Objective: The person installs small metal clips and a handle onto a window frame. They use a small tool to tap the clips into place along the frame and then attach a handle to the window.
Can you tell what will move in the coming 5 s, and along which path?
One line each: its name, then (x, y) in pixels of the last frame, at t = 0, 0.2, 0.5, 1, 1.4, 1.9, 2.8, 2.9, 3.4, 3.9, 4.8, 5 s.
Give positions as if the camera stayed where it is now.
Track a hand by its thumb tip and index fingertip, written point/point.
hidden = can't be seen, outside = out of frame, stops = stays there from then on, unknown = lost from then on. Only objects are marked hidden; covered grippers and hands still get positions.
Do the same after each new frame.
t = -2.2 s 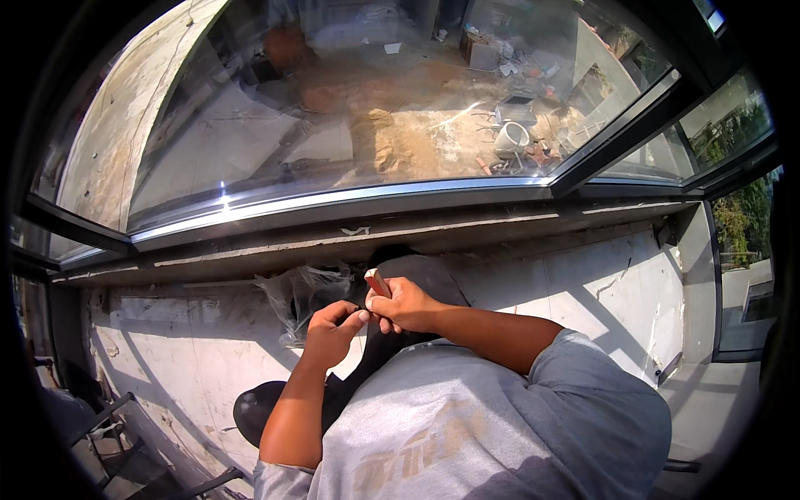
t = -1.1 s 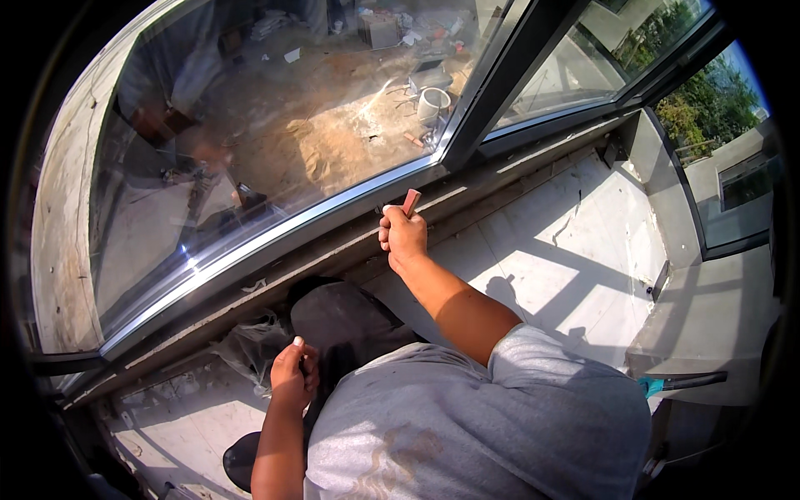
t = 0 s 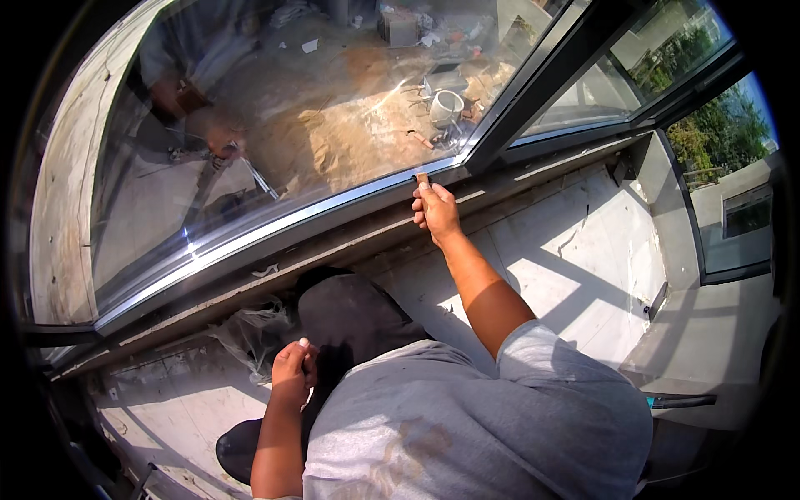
small wooden stick tool: (422, 181) (423, 179) (425, 177) (423, 175) (434, 174) (429, 175) (409, 183) (370, 240) (296, 340) (304, 315) (333, 310) (306, 291)
small black clip: hidden hidden hidden hidden hidden hidden hidden hidden hidden (285, 335) (225, 256) (226, 256)
left hand: (303, 340)/(312, 354) (292, 339)/(301, 353) (301, 339)/(307, 352) (298, 332)/(304, 345) (293, 335)/(298, 347) (303, 332)/(306, 345) (288, 344)/(295, 336) (285, 343)/(293, 332) (276, 333)/(298, 340) (275, 339)/(290, 348) (220, 254)/(225, 264) (222, 254)/(226, 264)
right hand: (427, 180)/(419, 194) (424, 178)/(417, 195) (429, 177)/(420, 187) (428, 178)/(425, 202) (436, 175)/(440, 187) (433, 171)/(432, 195) (401, 190)/(410, 205) (354, 259)/(364, 259) (295, 355)/(301, 357) (293, 337)/(293, 332) (321, 321)/(322, 313) (299, 304)/(306, 299)

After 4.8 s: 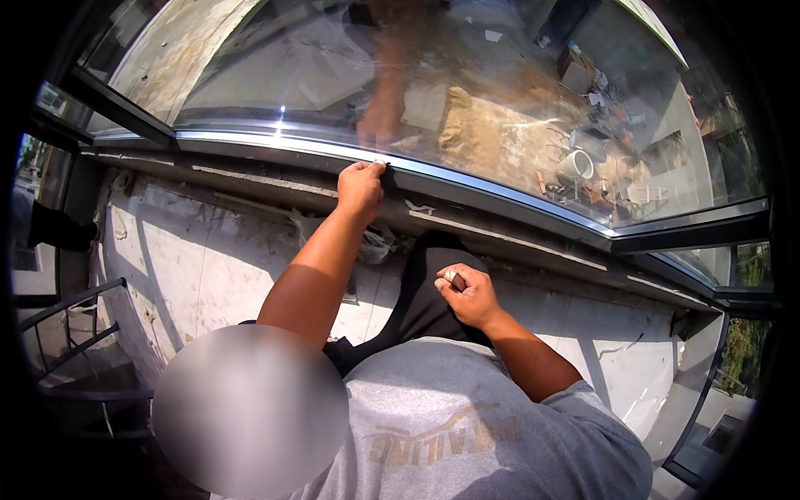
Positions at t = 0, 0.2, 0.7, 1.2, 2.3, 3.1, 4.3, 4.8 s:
small wooden stick tool: (456, 280) (446, 249) (380, 168) (378, 176) (433, 202) (310, 245) (64, 197) (162, 164)
small black clip: hidden hidden hidden hidden hidden (287, 248) (63, 241) (151, 172)
left hand: (383, 161)/(381, 173) (384, 162)/(379, 173) (373, 166)/(372, 176) (380, 165)/(370, 179) (410, 183)/(417, 207) (264, 220)/(288, 246) (51, 246)/(57, 269) (108, 229)/(108, 251)
right hand: (439, 282)/(443, 276) (435, 256)/(436, 255) (380, 175)/(372, 187) (377, 176)/(363, 187) (416, 203)/(411, 207) (290, 258)/(289, 258) (61, 220)/(67, 225) (155, 173)/(157, 176)

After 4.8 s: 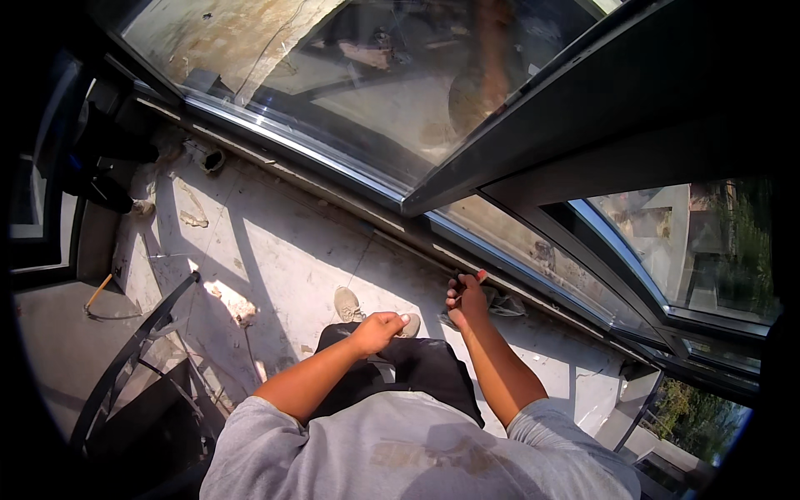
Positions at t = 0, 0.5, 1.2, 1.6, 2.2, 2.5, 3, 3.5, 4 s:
small wooden stick tool: (479, 278) (451, 235) (445, 225) (447, 227) (445, 225) (437, 225) (428, 218) stops
small black clip: (469, 281) (435, 228) (433, 215) (433, 216) (427, 214) (431, 219) hidden hidden hidden
left hand: (406, 318)/(397, 334) (405, 284)/(393, 292) (412, 238)/(401, 248) (431, 212)/(426, 227) (426, 209)/(425, 222) (426, 209)/(424, 225) (427, 216)/(421, 229) stops
right hand: (460, 276)/(460, 278) (438, 228)/(438, 232) (432, 214)/(433, 225) (434, 215)/(433, 224) (432, 215)/(431, 223) (434, 226)/(429, 229) (428, 220)/(420, 228) (426, 220)/(413, 227) (426, 221)/(409, 231)

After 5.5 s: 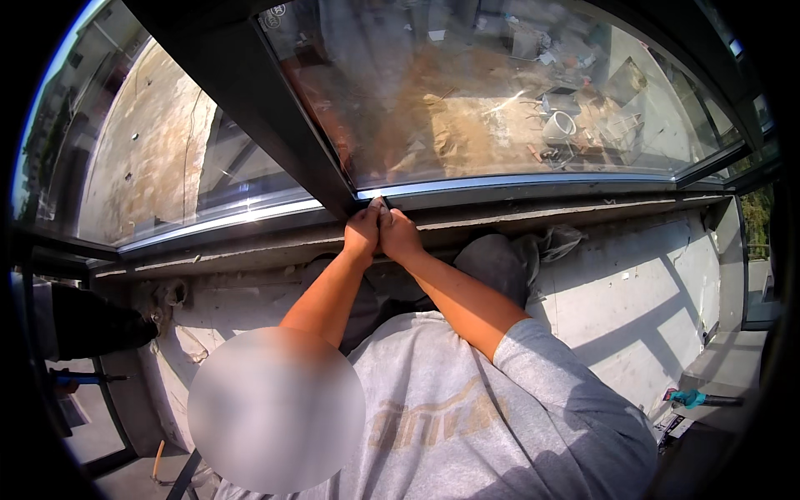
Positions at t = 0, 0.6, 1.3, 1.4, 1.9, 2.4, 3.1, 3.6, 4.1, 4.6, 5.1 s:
small wooden stick tool: (381, 206) (385, 210) (376, 211) (375, 210) (380, 209) (409, 233) (390, 220) (376, 212) (378, 216) (401, 256) (415, 241)
left hand: (376, 200)/(385, 216) (382, 201)/(381, 221) (369, 207)/(371, 218) (368, 205)/(373, 213) (375, 200)/(381, 218) (376, 243)/(385, 269) (388, 220)/(384, 236) (372, 211)/(376, 228) (368, 215)/(370, 231) (383, 260)/(389, 247) (388, 259)/(398, 257)
right hand: (384, 207)/(386, 222) (386, 210)/(378, 231) (376, 211)/(367, 232) (376, 208)/(368, 229) (382, 207)/(372, 231) (406, 221)/(408, 231) (395, 232)/(396, 240) (375, 220)/(372, 233) (381, 222)/(378, 231) (390, 272)/(389, 266) (401, 257)/(403, 258)

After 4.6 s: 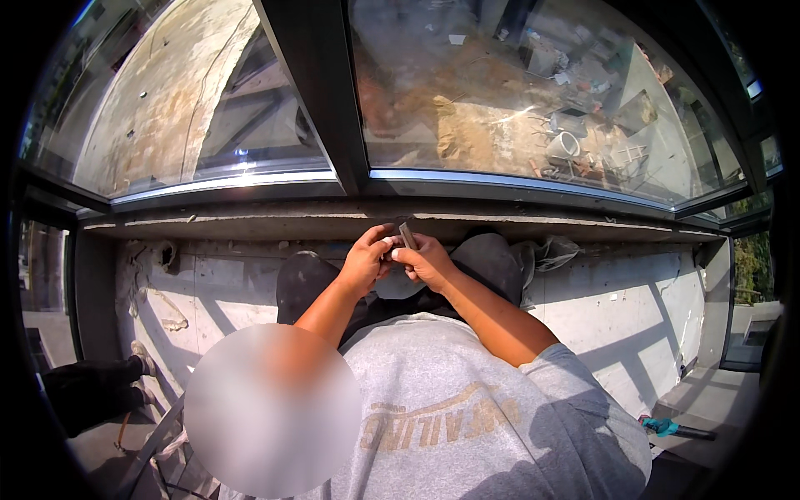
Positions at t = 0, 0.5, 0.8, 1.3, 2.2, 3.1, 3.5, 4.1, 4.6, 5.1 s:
small wooden stick tool: (408, 237) (423, 225) (410, 236) (427, 230) (462, 223) (421, 190) stops
small black clip: hidden hidden (400, 239) (407, 237) (426, 181) (432, 184) hidden hidden hidden hidden
left hand: (388, 239)/(394, 228) (393, 239)/(404, 238) (394, 238)/(402, 237) (396, 238)/(404, 235) (422, 177)/(421, 185) (424, 184)/(421, 199) (423, 186)/(417, 202) (425, 182)/(422, 195) stops
right hand: (394, 251)/(394, 246) (407, 238)/(408, 240) (402, 248)/(403, 242) (413, 243)/(413, 237) (452, 224)/(449, 231) (422, 195)/(416, 207) (426, 193)/(416, 208) (428, 192)/(417, 205) stops

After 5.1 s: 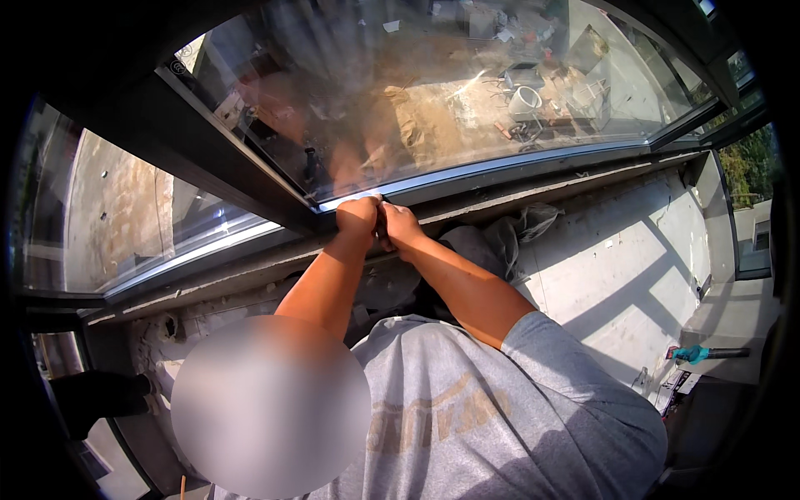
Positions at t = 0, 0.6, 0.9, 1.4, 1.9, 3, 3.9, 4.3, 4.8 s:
small wooden stick tool: (380, 205) (377, 202) (380, 208) (376, 207) (380, 210) (373, 254) (367, 271) (365, 297) (378, 294)
bunch of small black clips: hidden hidden hidden hidden hidden hidden (341, 307) (360, 306) hidden
left hand: (377, 194)/(377, 206) (378, 194)/(374, 201) (377, 197)/(375, 207) (376, 196)/(373, 204) (354, 233)/(355, 242) (347, 289)/(351, 286) (334, 287)/(352, 292) (344, 278)/(366, 279) (348, 263)/(354, 270)
right hand: (384, 202)/(376, 221) (382, 201)/(378, 215) (383, 205)/(376, 221) (381, 203)/(377, 222) (381, 205)/(375, 218) (367, 253)/(375, 265) (368, 274)/(367, 270) (362, 308)/(363, 296) (368, 269)/(367, 263)

